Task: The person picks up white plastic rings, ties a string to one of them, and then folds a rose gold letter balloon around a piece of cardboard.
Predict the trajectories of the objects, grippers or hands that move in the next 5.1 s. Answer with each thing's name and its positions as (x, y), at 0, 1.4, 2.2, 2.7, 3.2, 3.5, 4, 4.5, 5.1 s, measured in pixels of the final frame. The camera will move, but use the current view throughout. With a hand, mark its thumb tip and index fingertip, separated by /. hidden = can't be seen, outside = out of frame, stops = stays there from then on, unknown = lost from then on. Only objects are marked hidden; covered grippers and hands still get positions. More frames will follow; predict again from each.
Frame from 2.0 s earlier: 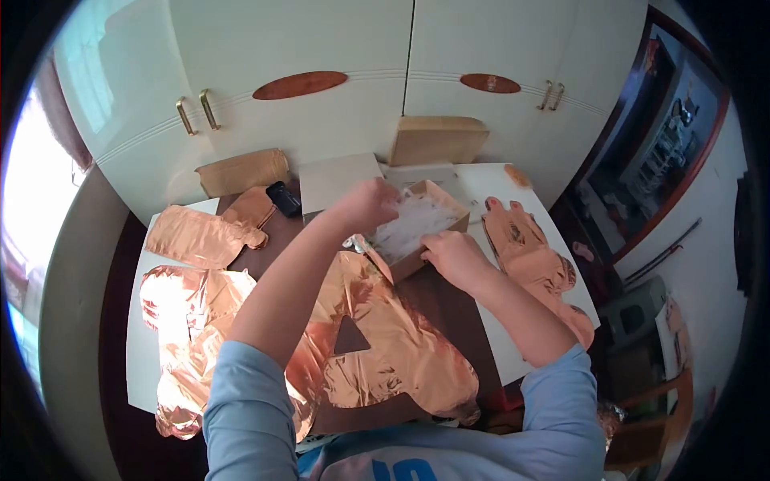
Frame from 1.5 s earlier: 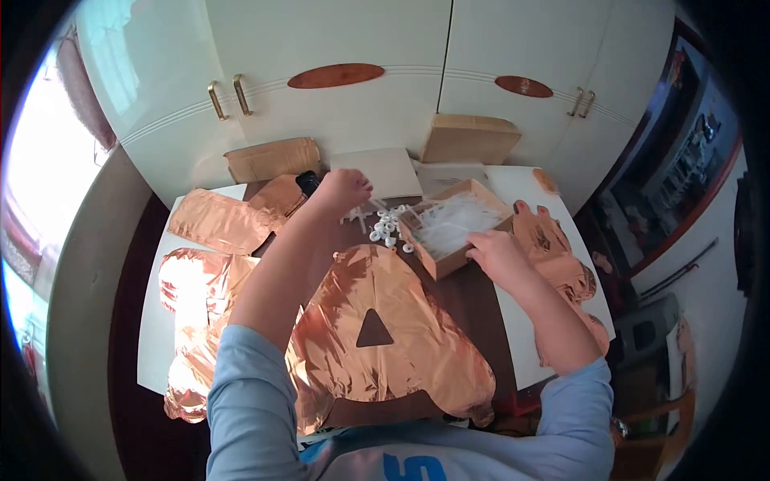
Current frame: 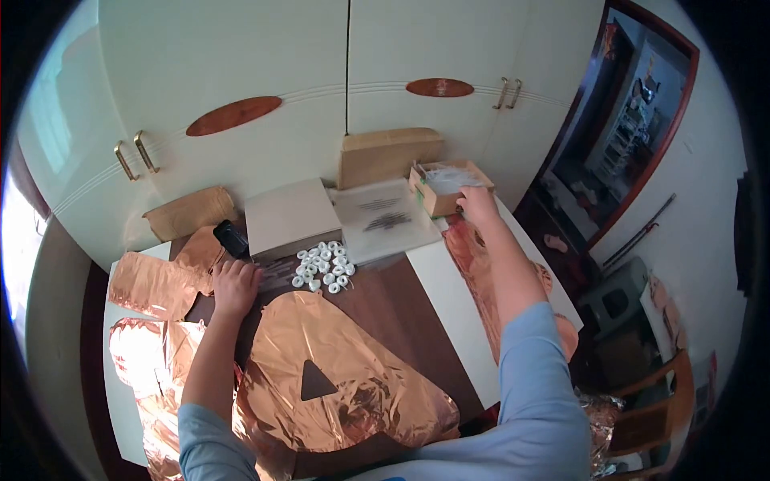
bunch of clear plastic straws: (274, 277) (268, 275) (256, 270) stops
rose gold V-shaped foil balloon with red valve: (479, 274) (479, 274) (479, 274) (506, 300) (505, 303) (555, 279) (677, 365) (412, 326) (320, 404)
left hand: (259, 271)/(253, 270) (245, 302)/(246, 294) (279, 364)/(275, 345) (390, 330)/(394, 313) (475, 290)/(471, 271) (487, 308)/(472, 270) (495, 319)/(477, 270) (330, 378)/(327, 355) (284, 437)/(270, 414)
right hand: (458, 201)/(460, 194) (306, 308)/(307, 304) (415, 320)/(414, 315) (477, 263)/(486, 264) (482, 257)/(486, 260) (566, 256)/(561, 256) (696, 317)/(694, 308) (387, 277)/(392, 277) (288, 340)/(296, 330)

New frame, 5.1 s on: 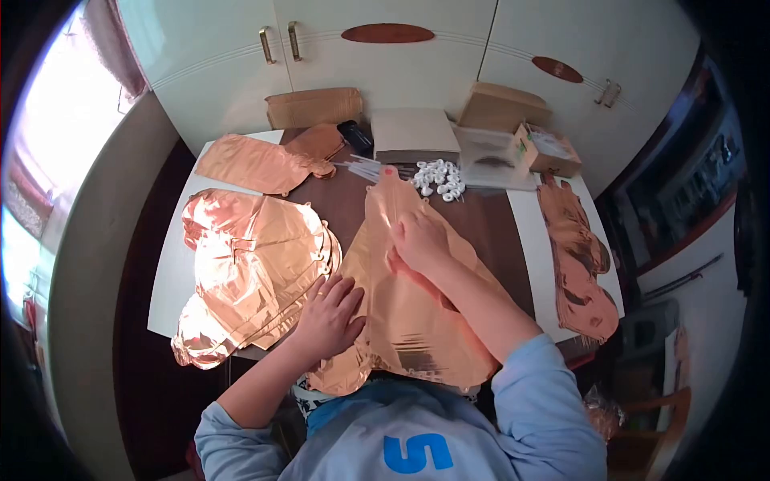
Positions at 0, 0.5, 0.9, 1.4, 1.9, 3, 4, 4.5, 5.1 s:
rose gold V-shaped foil balloon with red valve: (409, 295) (406, 294) (391, 294) (382, 279) (364, 265) stops
rose gold L-shaped foil balloon: (259, 164) (259, 164) (259, 164) (259, 164) (253, 162) (250, 162) (216, 92) (246, 143) (315, 53)
left hand: (363, 321)/(360, 292) (365, 325)/(361, 293) (302, 231)/(298, 218) (326, 178)/(328, 170) (313, 160)/(311, 163) (309, 160)/(302, 155) (205, 73)/(209, 66) (265, 177)/(268, 165) (245, 178)/(225, 164)
right hand: (396, 230)/(403, 224) (426, 263)/(424, 238) (425, 260)/(422, 235) (377, 217)/(378, 210) (337, 177)/(337, 171) (324, 179)/(324, 174) (303, 141)/(309, 116) (252, 108)/(254, 107) (309, 14)/(316, 15)

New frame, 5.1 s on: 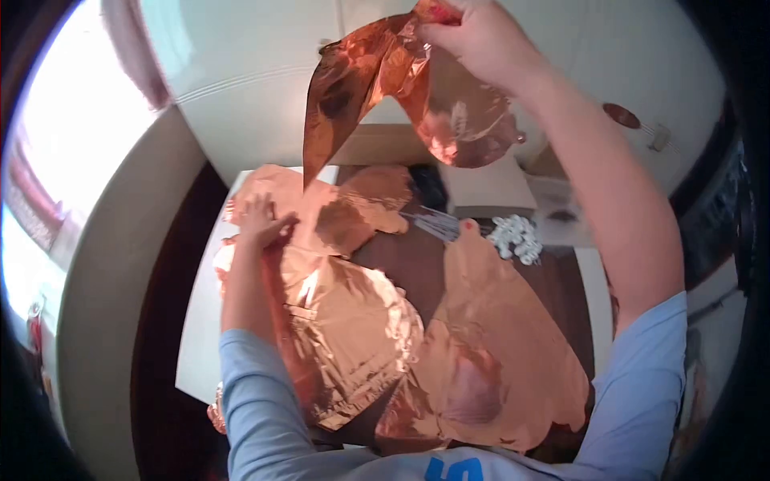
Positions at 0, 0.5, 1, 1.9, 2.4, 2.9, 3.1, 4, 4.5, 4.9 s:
rose gold L-shaped foil balloon: (403, 84) (546, 354) (520, 366) (524, 364) (520, 377) (502, 372) (508, 367) (507, 365) stops
left hand: (292, 220)/(266, 200) (426, 381)/(433, 344) (451, 421)/(462, 386) (452, 416)/(463, 385) (465, 415)/(475, 390) (461, 419)/(474, 395) (462, 421)/(475, 396) (474, 408)/(482, 376) (490, 387)/(495, 356) (492, 384)/(497, 353)
right hand: (425, 35)/(429, 37) (576, 387)/(578, 377) (514, 446)/(512, 437) (523, 440)/(521, 429) (520, 446)/(517, 437) (519, 457)/(510, 452) (531, 435)/(526, 426) (542, 429)/(541, 423) (554, 422)/(548, 414) (556, 421)/(551, 414)

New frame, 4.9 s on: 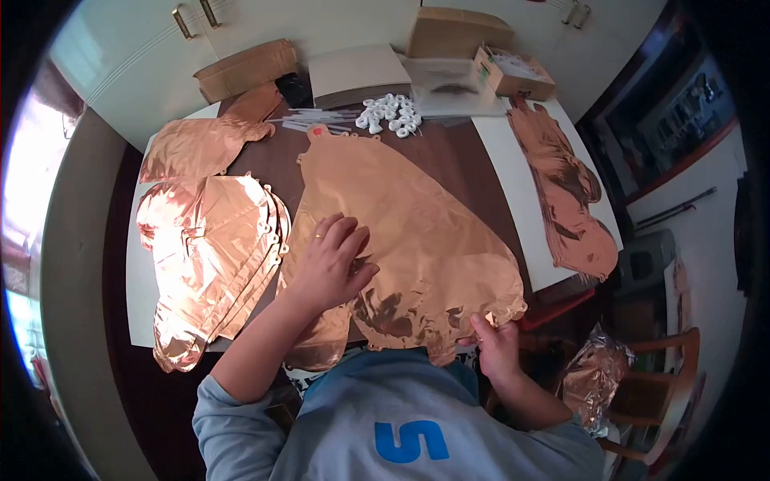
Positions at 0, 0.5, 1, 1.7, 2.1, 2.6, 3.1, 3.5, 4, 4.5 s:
left hand: (373, 268)/(366, 230) (373, 268)/(367, 230) (374, 269)/(367, 229) (375, 269)/(368, 226) (375, 268)/(368, 227) (374, 268)/(367, 227) (373, 266)/(365, 227) (381, 213)/(386, 182) (389, 221)/(396, 201) (366, 234)/(359, 202)
right hand: (477, 314)/(472, 306) (475, 317)/(471, 311) (465, 245)/(468, 242) (405, 215)/(405, 192) (417, 210)/(409, 179) (402, 218)/(388, 183) (398, 223)/(386, 195) (396, 231)/(385, 191) (395, 236)/(388, 180) (400, 220)/(385, 193)

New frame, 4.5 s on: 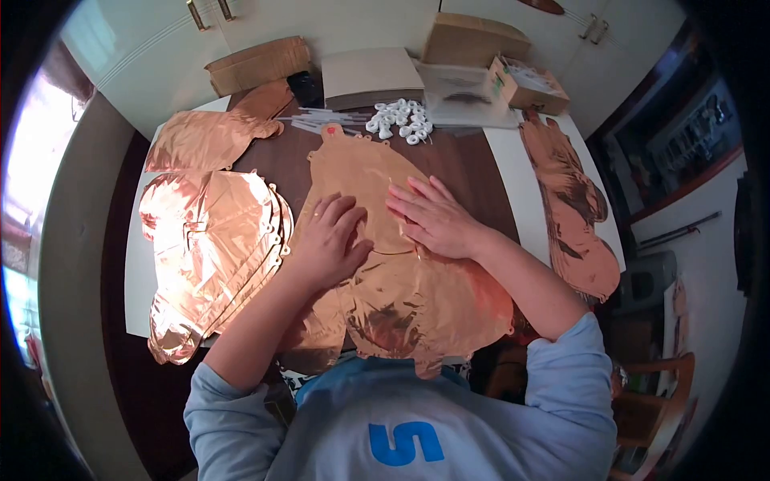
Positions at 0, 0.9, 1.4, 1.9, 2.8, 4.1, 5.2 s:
rose gold L-shaped foil balloon: (397, 262) (395, 262) (394, 263) (396, 266) (403, 274) (406, 278) (396, 278)
left hand: (369, 241)/(365, 209) (394, 232)/(399, 201) (388, 230)/(396, 200) (389, 231)/(397, 202) (397, 262)/(397, 199) (399, 260)/(396, 200) (399, 263)/(390, 200)
right hand: (405, 229)/(391, 201) (402, 235)/(392, 202) (417, 266)/(403, 233) (471, 296)/(487, 271) (475, 306)/(490, 268) (468, 334)/(467, 333) (441, 355)/(441, 344)

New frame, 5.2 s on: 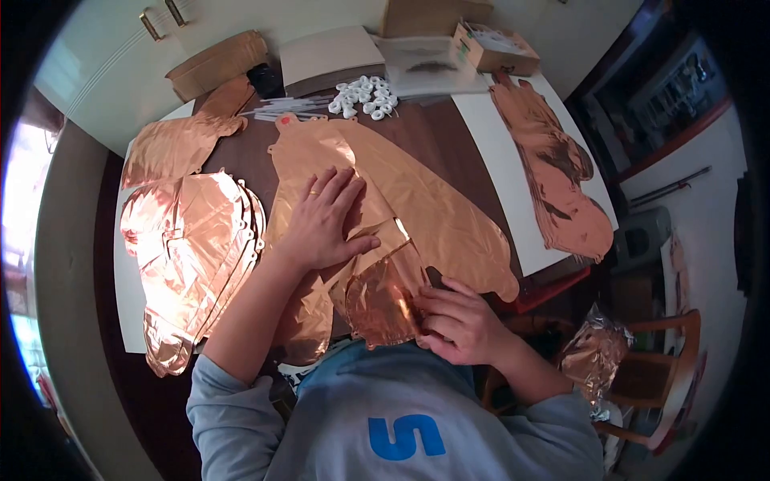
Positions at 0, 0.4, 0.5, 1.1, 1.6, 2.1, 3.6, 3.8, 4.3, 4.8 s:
left hand: (375, 243)/(358, 178) (375, 245)/(357, 178) (374, 244)/(357, 178) (374, 244)/(357, 178) (373, 244)/(357, 177) (372, 240)/(358, 177) (392, 276)/(409, 249) stops
right hand: (429, 334)/(428, 323) (432, 287)/(427, 256) (425, 291)/(418, 256) (416, 294)/(411, 251) (414, 294)/(413, 246) (413, 296)/(413, 245) (429, 309)/(412, 269) (435, 309)/(418, 280) (434, 320)/(428, 307) (437, 321)/(429, 312)

